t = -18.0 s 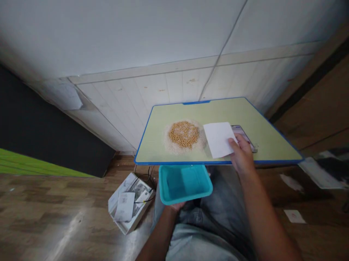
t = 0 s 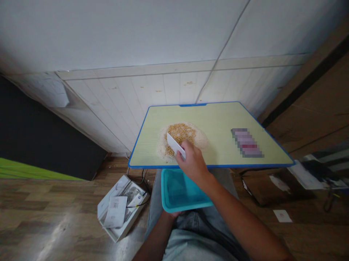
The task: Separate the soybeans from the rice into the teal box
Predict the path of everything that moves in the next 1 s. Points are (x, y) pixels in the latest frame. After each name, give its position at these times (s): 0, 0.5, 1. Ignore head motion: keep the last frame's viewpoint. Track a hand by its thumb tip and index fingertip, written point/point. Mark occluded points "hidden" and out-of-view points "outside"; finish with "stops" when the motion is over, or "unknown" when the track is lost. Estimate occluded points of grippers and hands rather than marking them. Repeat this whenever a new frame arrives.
white scraper card: (176, 146) (204, 143) (212, 150)
right hand: (178, 152)/(178, 153) (206, 146)/(211, 148) (214, 152)/(219, 153)

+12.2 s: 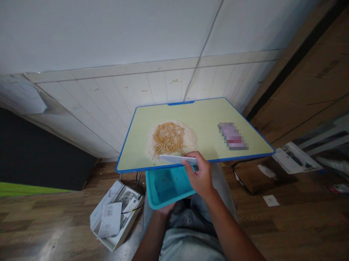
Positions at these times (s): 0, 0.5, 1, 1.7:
teal plastic box: (171, 185) (168, 184) (174, 184) (180, 186)
white scraper card: (178, 159) (161, 163) (202, 151) (202, 155)
left hand: (157, 179)/(165, 173) (157, 179)/(163, 168) (158, 182)/(163, 176) (165, 180)/(170, 175)
right hand: (181, 159)/(181, 161) (167, 162)/(166, 166) (204, 153)/(208, 156) (205, 157)/(210, 161)

